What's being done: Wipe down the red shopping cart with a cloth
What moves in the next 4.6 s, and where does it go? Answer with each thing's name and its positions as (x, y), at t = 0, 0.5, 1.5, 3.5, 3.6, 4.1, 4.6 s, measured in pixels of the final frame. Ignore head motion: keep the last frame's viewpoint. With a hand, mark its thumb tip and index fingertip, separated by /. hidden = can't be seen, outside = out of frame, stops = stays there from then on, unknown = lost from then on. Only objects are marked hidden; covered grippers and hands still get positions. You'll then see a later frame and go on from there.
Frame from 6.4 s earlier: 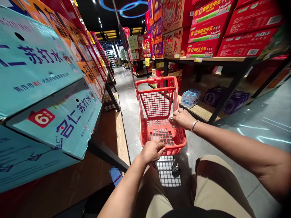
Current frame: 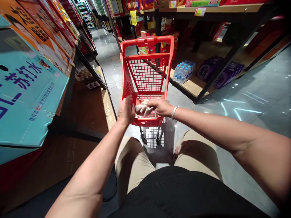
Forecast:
off-white cloth: (145, 108) (150, 101) (159, 88) (160, 77) (162, 73) (149, 106) (167, 97)
left hand: (133, 105)/(132, 95) (157, 120)/(146, 101) (154, 119)/(148, 122) (145, 123)/(142, 126) (145, 122)/(142, 126) (149, 125)/(149, 122) (151, 119)/(151, 115)

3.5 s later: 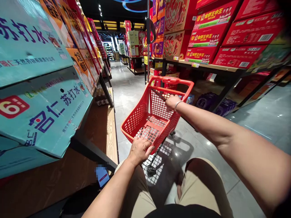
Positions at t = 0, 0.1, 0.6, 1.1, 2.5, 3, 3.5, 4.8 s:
red shopping cart: (155, 118) (154, 117) (157, 118) (157, 118) (162, 120) (163, 120) (161, 117) (159, 116)
off-white cloth: (168, 105) (170, 103) (158, 130) (173, 123) (193, 122) (185, 126) (164, 142) (171, 115)
left hand: (153, 146)/(149, 150) (153, 146)/(149, 149) (157, 149)/(156, 146) (159, 143)/(159, 139) (157, 135)/(152, 145) (161, 143)/(159, 144) (157, 136)/(155, 143) (155, 136)/(157, 126)
right hand: (166, 106)/(169, 106) (167, 107)/(169, 107) (165, 135)/(158, 135) (170, 131)/(174, 122) (195, 125)/(198, 119) (176, 129)/(178, 122) (164, 146)/(163, 141) (170, 120)/(166, 119)

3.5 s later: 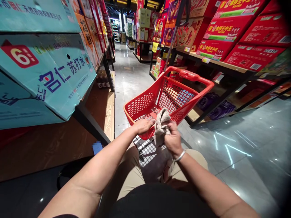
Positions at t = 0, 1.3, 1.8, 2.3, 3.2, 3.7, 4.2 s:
red shopping cart: (161, 104) (160, 103) (161, 103) (161, 102) (156, 104) (151, 101) (148, 103)
off-white cloth: (161, 126) (171, 105) (172, 112) (172, 120) (195, 95) (160, 107) (183, 98)
left hand: (155, 120)/(152, 128) (152, 121)/(156, 113) (156, 117)/(155, 111) (152, 113)/(152, 111) (144, 111)/(144, 111) (153, 112)/(151, 108) (153, 109)/(151, 110)
right hand: (161, 129)/(161, 125) (170, 109)/(166, 108) unknown

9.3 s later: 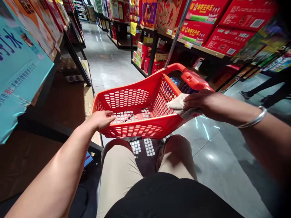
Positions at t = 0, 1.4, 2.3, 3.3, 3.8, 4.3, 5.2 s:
red shopping cart: (143, 109) (145, 102) (145, 101) (143, 97) (143, 99) (142, 95) (141, 95)
off-white cloth: (180, 105) (178, 116) hidden (171, 106) (200, 101) (177, 106) hidden
left hand: (115, 116)/(111, 113) (148, 117)/(147, 110) (151, 112)/(142, 115) (150, 111)/(151, 108) (153, 113)/(151, 107) (155, 113)/(153, 106) (161, 110)/(158, 105)
right hand: (188, 108)/(182, 110) (184, 124)/(181, 116) unknown

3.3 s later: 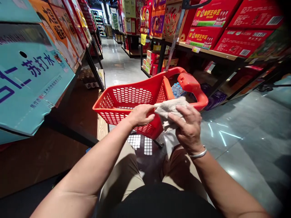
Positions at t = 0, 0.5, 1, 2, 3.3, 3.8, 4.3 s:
red shopping cart: (145, 101) (144, 103) (142, 100) (142, 99) (135, 98) (129, 99) (132, 102)
off-white cloth: (170, 111) (200, 106) (173, 111) hidden (160, 83) (141, 103) (157, 80)
left hand: (151, 115)/(153, 112) (154, 117)/(152, 111) (154, 117)/(154, 111) (161, 114)/(159, 109) (145, 115)/(145, 112) (136, 118)/(140, 114) (128, 118)/(135, 113)
right hand: (177, 120)/(169, 115) (202, 110)/(201, 103) (176, 119)/(177, 111) unknown

